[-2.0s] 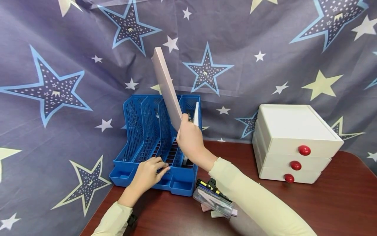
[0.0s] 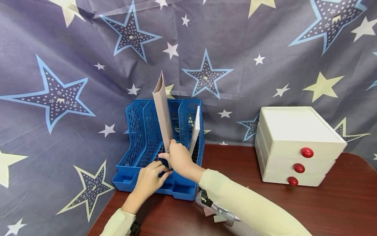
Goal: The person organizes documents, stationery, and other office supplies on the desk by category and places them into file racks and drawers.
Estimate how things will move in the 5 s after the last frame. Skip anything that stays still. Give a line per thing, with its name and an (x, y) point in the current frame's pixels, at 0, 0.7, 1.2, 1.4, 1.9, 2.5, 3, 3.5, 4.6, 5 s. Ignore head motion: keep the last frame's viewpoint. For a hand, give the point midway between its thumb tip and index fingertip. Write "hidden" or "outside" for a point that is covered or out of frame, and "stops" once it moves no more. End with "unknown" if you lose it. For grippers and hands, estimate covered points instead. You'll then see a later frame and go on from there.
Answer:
pale pink folder: (163, 115) (163, 121) (167, 129) (166, 129) (167, 129) (166, 129) (167, 132) stops
left hand: (165, 171) (165, 171) (165, 171) (165, 171) (165, 172) (166, 172) (166, 171) (165, 172) (166, 171) (177, 168)
right hand: (160, 152) (159, 157) (161, 153) (160, 154) (162, 155) (164, 151) (170, 147) (200, 140) (295, 147) (297, 150)

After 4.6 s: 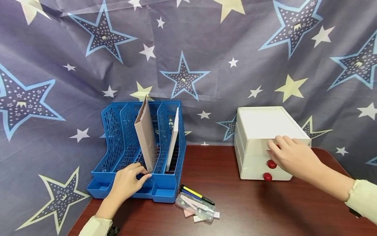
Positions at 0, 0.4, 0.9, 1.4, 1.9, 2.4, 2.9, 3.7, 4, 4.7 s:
white three-drawer cabinet: (269, 142) (269, 142) (269, 142) (268, 143) (264, 143) (249, 142) (235, 141) (228, 140) stops
white drawer with red knob: (277, 146) (277, 146) (277, 146) (273, 148) (268, 148) (252, 148) (236, 146) (229, 145) stops
left hand: (145, 174) (154, 171) (217, 139) (235, 129) (233, 130) (219, 130) (204, 129) (199, 128) stops
right hand: (265, 145) (267, 147) (270, 147) (265, 147) (262, 149) (246, 151) (230, 148) (225, 146) (222, 146) (221, 146)

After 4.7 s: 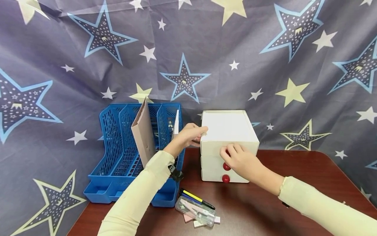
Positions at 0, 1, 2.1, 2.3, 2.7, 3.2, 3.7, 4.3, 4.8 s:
right hand: (222, 149) (221, 151) (218, 150) (218, 151) (217, 150) (218, 153) (219, 152) (221, 159) (222, 166)

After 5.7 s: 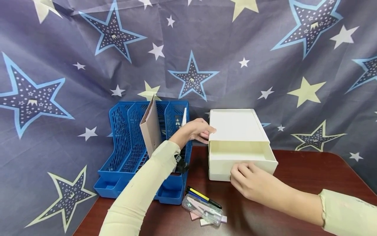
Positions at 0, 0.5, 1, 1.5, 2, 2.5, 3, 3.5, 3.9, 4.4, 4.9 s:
clear plastic compass case: (202, 210) (202, 210) (202, 210) (202, 210) (202, 210) (202, 210) (202, 210) (194, 204) stops
right hand: (233, 172) (233, 174) (233, 177) (235, 178) (232, 181) (218, 193) (203, 203) (197, 203) (196, 206) stops

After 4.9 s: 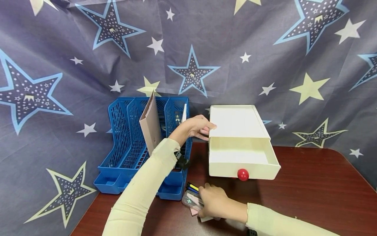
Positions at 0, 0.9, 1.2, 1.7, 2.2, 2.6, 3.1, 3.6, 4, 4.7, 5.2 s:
clear plastic compass case: (192, 201) (192, 200) (191, 201) (191, 198) (191, 199) (194, 201) (197, 201) (200, 204) (203, 206) (207, 202) (214, 186)
right hand: (197, 205) (196, 204) (196, 205) (192, 201) (194, 202) (196, 202) (196, 200) (199, 202) (202, 203) (208, 196) (215, 181)

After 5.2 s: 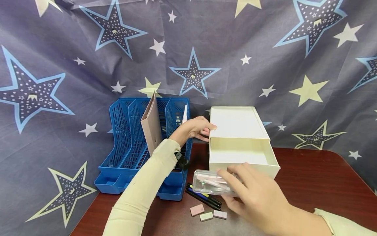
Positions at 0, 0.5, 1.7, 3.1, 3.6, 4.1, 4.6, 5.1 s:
clear plastic compass case: (216, 183) (225, 165) (233, 133) (233, 147) (231, 150) (230, 154) (229, 155) (231, 157)
right hand: (216, 180) (225, 162) (230, 135) (234, 146) (234, 146) (231, 151) (231, 155) (231, 157)

